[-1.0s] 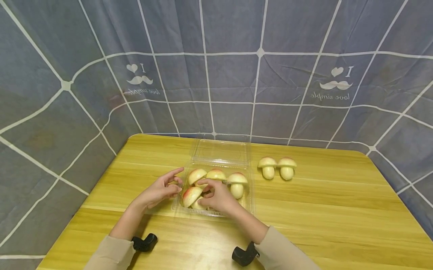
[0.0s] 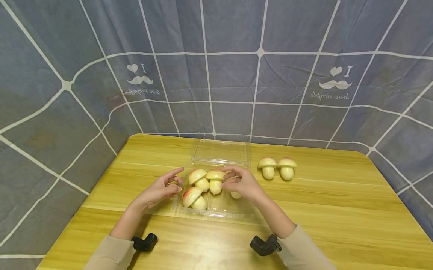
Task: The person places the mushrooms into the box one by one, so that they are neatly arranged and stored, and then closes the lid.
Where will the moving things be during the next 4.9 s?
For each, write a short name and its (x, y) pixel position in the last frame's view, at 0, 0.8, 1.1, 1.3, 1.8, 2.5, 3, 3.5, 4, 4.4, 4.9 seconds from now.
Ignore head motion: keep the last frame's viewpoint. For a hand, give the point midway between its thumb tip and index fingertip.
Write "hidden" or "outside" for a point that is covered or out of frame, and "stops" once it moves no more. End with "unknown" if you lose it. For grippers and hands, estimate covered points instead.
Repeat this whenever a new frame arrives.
right hand: (219, 178) (253, 174) (261, 172) (268, 171) (283, 170) (295, 170) (296, 167) (290, 165) stops

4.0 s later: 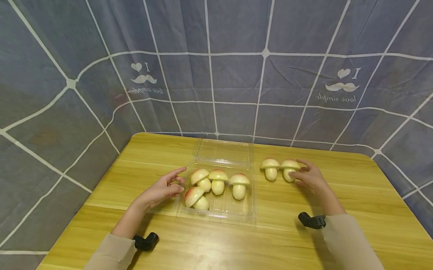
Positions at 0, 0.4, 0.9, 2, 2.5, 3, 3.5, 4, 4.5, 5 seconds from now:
yellow toy mushroom with red-tipped cap: (290, 170) (290, 169) (291, 172) (293, 178) (294, 179) (291, 181) (283, 184) (270, 188) (256, 190) (240, 193)
right hand: (292, 166) (291, 165) (292, 168) (295, 172) (295, 173) (293, 173) (285, 175) (271, 178) (256, 181) (240, 185)

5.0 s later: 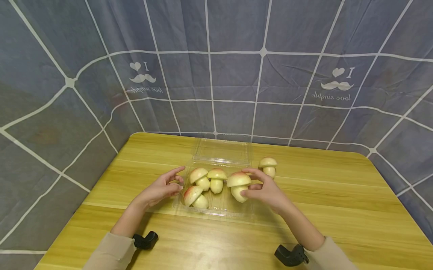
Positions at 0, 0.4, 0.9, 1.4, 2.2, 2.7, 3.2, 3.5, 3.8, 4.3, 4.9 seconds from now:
yellow toy mushroom with red-tipped cap: (239, 185) (227, 190) (218, 194) (217, 196) (216, 196) (216, 196) (218, 197) (219, 198) stops
right hand: (239, 183) (226, 187) (217, 192) (215, 194) (214, 197) (215, 197) (216, 198) (217, 197) (218, 197) (217, 198) (234, 184)

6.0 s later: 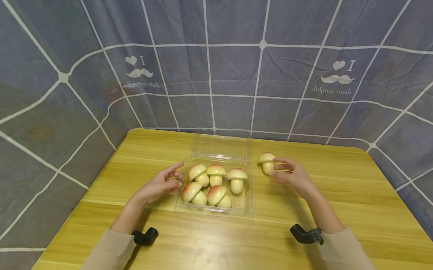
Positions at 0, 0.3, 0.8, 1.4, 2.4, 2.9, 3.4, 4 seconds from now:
right hand: (271, 166) (277, 166) (282, 167) (280, 164) (269, 160) (267, 159) stops

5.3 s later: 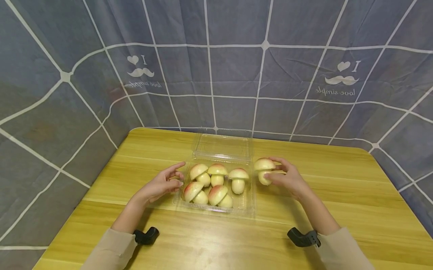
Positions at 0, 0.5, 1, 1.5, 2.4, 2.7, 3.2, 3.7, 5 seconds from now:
yellow toy mushroom with red-tipped cap: (265, 170) (258, 173) (249, 181) (244, 186) (239, 194) stops
right hand: (266, 168) (258, 171) (248, 179) (242, 185) (236, 192) stops

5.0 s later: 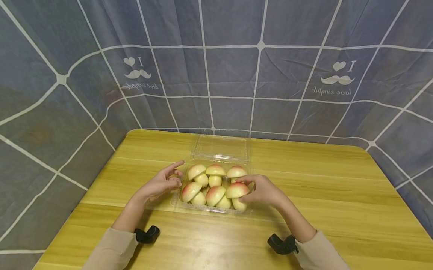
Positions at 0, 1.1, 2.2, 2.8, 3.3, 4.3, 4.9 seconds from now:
clear plastic hinged box lid: (221, 146) (221, 146) (221, 146) (221, 146) (221, 146) (221, 146) (223, 138)
right hand: (236, 192) (236, 193) (246, 178) (257, 166) (253, 161) (250, 159) (250, 156)

